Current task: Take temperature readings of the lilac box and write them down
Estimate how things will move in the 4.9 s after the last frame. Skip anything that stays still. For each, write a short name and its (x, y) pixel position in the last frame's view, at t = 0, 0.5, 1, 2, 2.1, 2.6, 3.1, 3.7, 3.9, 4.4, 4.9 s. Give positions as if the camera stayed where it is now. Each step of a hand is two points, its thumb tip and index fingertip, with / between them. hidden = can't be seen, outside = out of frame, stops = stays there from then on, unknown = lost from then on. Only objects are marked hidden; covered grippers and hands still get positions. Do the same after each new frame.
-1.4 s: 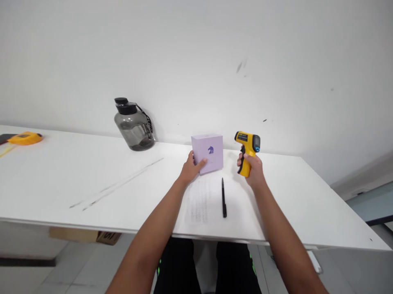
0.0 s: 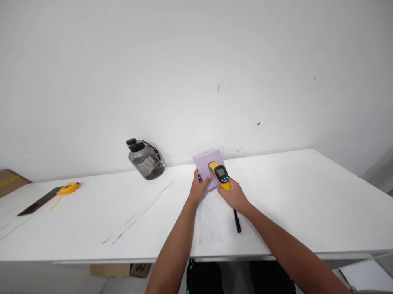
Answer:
yellow infrared thermometer: (221, 176) (227, 171) (232, 168) (231, 168) (231, 168) (230, 168) (230, 168) (243, 165) (239, 169) (238, 172) (240, 174)
right hand: (219, 188)/(219, 184) (221, 180)/(223, 172) (225, 176)/(228, 169) (225, 177)/(226, 170) (224, 177)/(226, 170) (224, 178)/(226, 169) (223, 177)/(226, 169) (239, 171)/(246, 165) (239, 177)/(242, 170) (240, 181)/(238, 171) (242, 194)/(233, 198)

